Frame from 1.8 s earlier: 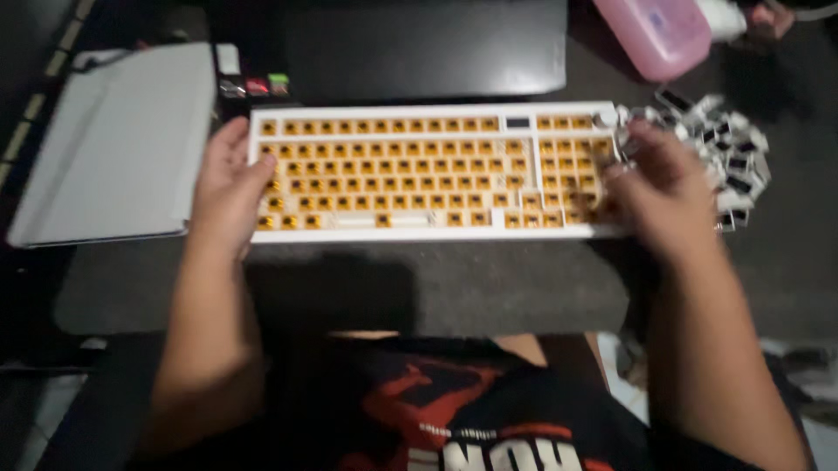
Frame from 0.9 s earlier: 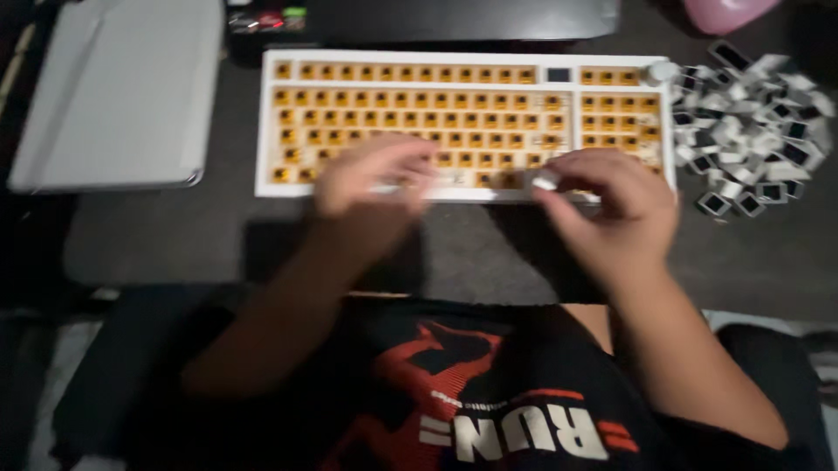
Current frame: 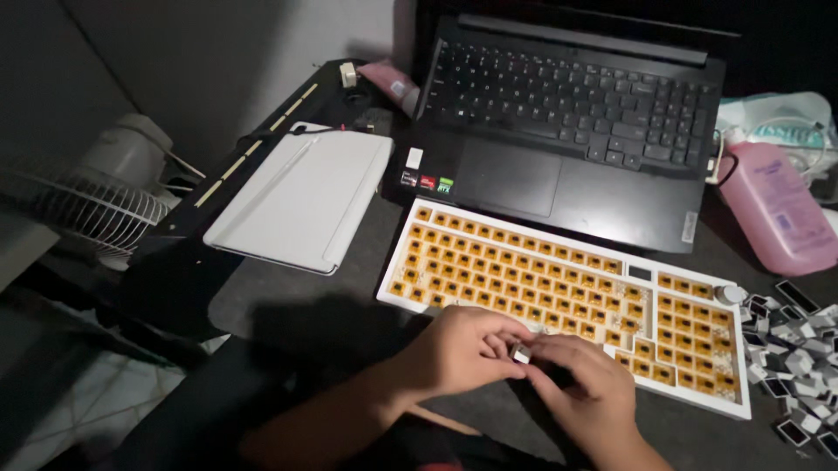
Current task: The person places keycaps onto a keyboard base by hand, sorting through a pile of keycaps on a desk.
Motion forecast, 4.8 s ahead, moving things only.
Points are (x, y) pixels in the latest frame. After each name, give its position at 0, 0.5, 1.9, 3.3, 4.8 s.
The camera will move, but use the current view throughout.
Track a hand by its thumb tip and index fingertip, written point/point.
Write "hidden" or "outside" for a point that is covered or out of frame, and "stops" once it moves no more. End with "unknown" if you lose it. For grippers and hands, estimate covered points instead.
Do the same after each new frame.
white Z keycap: (521, 355) (511, 332) (444, 269) (437, 269) (432, 274)
left hand: (520, 374)/(530, 338) (501, 339)/(504, 324) (444, 277)/(446, 266) (466, 266)/(466, 250) (411, 255)/(422, 230)
right hand: (526, 367)/(538, 348) (523, 367)/(536, 344) (537, 345)/(543, 337) (788, 347)/(800, 331) (619, 311)/(635, 303)

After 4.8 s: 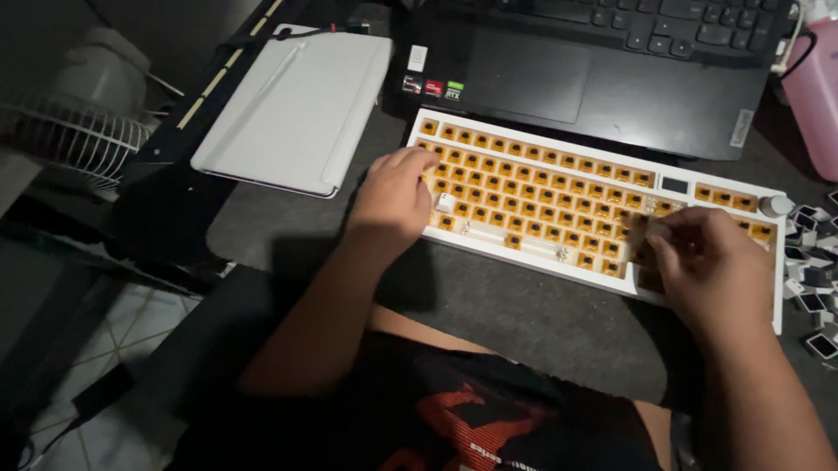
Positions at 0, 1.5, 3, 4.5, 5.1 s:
white function keycap: (651, 224) (649, 237) (644, 237) (647, 225) (613, 156)
left hand: (422, 182)/(433, 154) (449, 148)/(480, 125) (498, 164)/(537, 148) (585, 168)/(639, 153) (498, 140)/(530, 119)
right hand: (653, 238)/(673, 229) (653, 242)/(674, 229) (648, 245)/(669, 229) (649, 233)/(672, 215) (619, 165)/(621, 146)

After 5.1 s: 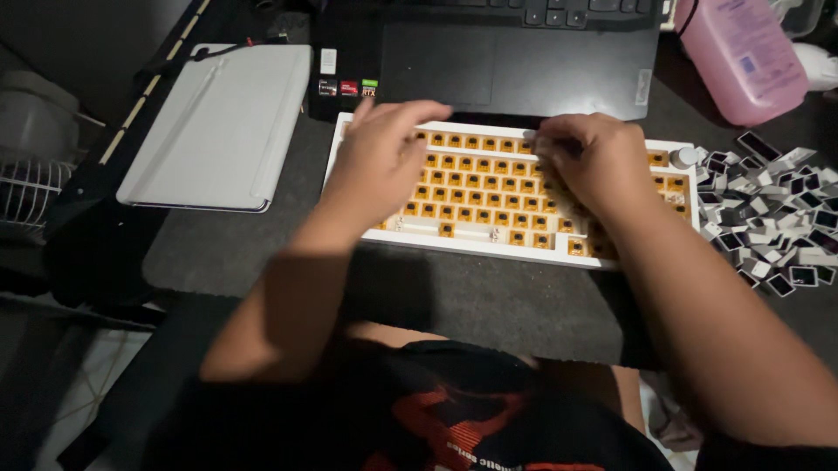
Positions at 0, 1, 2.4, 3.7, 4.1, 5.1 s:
white function keycap: (540, 139) hidden (571, 139) stops
left hand: (418, 140)/(446, 114) (407, 172)/(423, 151) (357, 154)/(353, 133) (358, 159)/(358, 139) stops
right hand: (543, 147)/(542, 129) (524, 182)/(542, 150) (740, 218)/(762, 206) (722, 259)/(725, 236) (715, 276)/(710, 244) (710, 262)/(713, 243)

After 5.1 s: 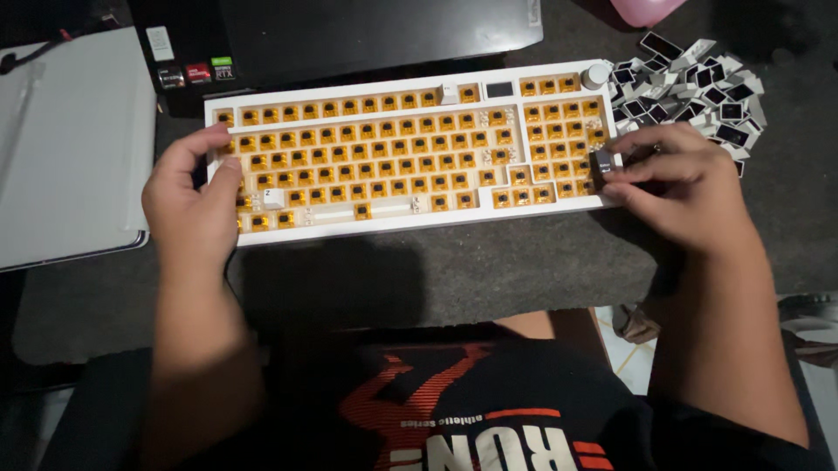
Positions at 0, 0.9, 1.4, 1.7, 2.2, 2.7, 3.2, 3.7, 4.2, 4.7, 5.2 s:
white letter keycap: hidden hidden hidden hidden hidden hidden hidden hidden (497, 191) (415, 249) (417, 237)
left hand: (232, 157)/(225, 138) (231, 160)/(225, 139) (228, 160)/(222, 137) (229, 161)/(224, 138) (231, 161)/(224, 137) (229, 158)/(222, 136) (223, 147)/(214, 122) (237, 151)/(233, 131) (430, 259)/(435, 210) (405, 266)/(401, 256) (408, 257)/(403, 239)
right hand: (614, 191)/(613, 173) (619, 190)/(617, 161) (631, 177)/(644, 130) (616, 192)/(629, 155) (617, 195)/(617, 172) (616, 185)/(618, 169) (685, 163)/(696, 122) (664, 143)/(662, 124) (509, 200)/(507, 168) (532, 201)/(533, 177) (639, 138)/(631, 126)

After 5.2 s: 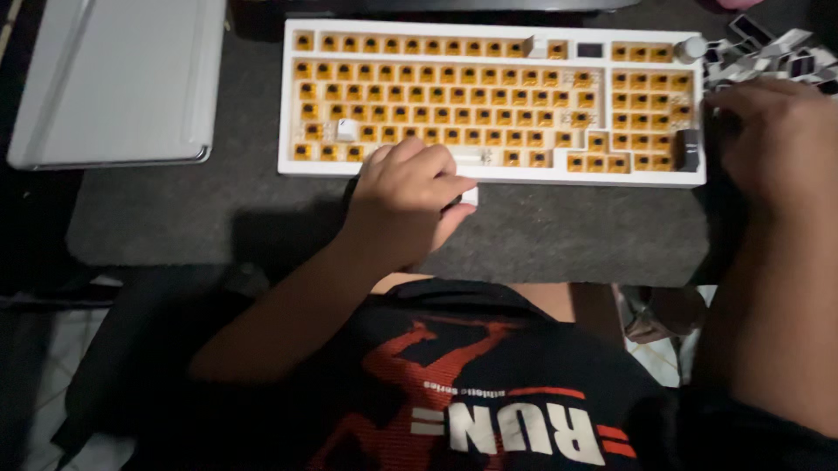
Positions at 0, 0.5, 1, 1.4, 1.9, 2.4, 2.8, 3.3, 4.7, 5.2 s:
white letter keycap: hidden hidden (561, 189) (485, 187) (457, 188) (430, 190) (431, 193) (434, 190) (460, 199) (462, 195)
left hand: (467, 211)/(466, 191) (463, 200)/(467, 182) (514, 224)/(523, 172) (486, 211)/(488, 183) (426, 200)/(416, 186) (433, 202)/(433, 180) (439, 208)/(436, 183) (436, 206)/(439, 180) (444, 207)/(446, 195) (448, 202)/(450, 190)
right hand: (726, 120)/(720, 105) (716, 117)/(721, 106) (584, 174)/(589, 171) (531, 182)/(532, 162) (799, 167)/(823, 153) (739, 170)/(759, 148) (731, 152)/(759, 132) (744, 117)/(762, 109) (701, 138)/(720, 116) (636, 185)/(659, 149)

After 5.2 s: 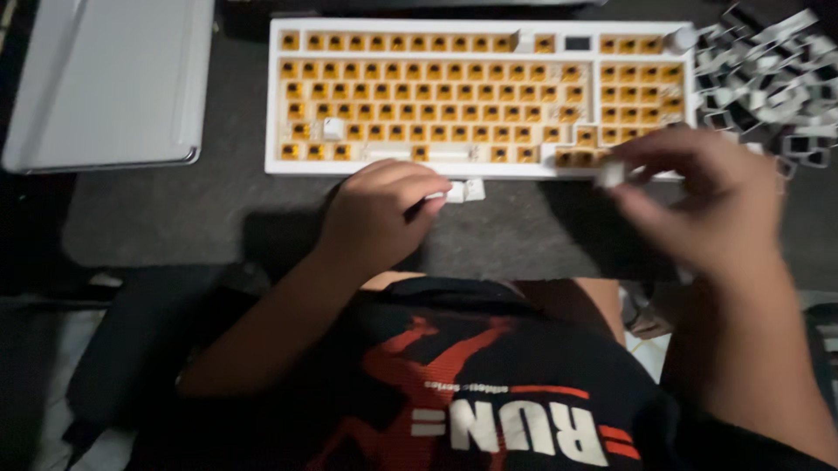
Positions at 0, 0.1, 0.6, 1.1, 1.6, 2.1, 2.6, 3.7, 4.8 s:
small white keycap: (610, 173) (570, 190) (551, 200) (535, 186) (524, 211) stops
wide white keycap: hidden hidden hidden hidden hidden (669, 160) (531, 236) (555, 117) (556, 125)
left hand: (440, 200)/(442, 188) (443, 201)/(444, 191) (445, 204)/(447, 193) (449, 206)/(451, 190) (447, 209)/(449, 193) (459, 215)/(461, 197) (522, 252)/(530, 220) (475, 226)/(481, 211) (477, 227)/(480, 212)
right hand: (628, 178)/(651, 141) (579, 207)/(586, 167) (560, 212)/(570, 165) (546, 212)/(541, 201) (751, 114)/(779, 82) (700, 148)/(698, 153) (525, 220)/(545, 214) (568, 129)/(569, 121) (574, 128)/(572, 119)

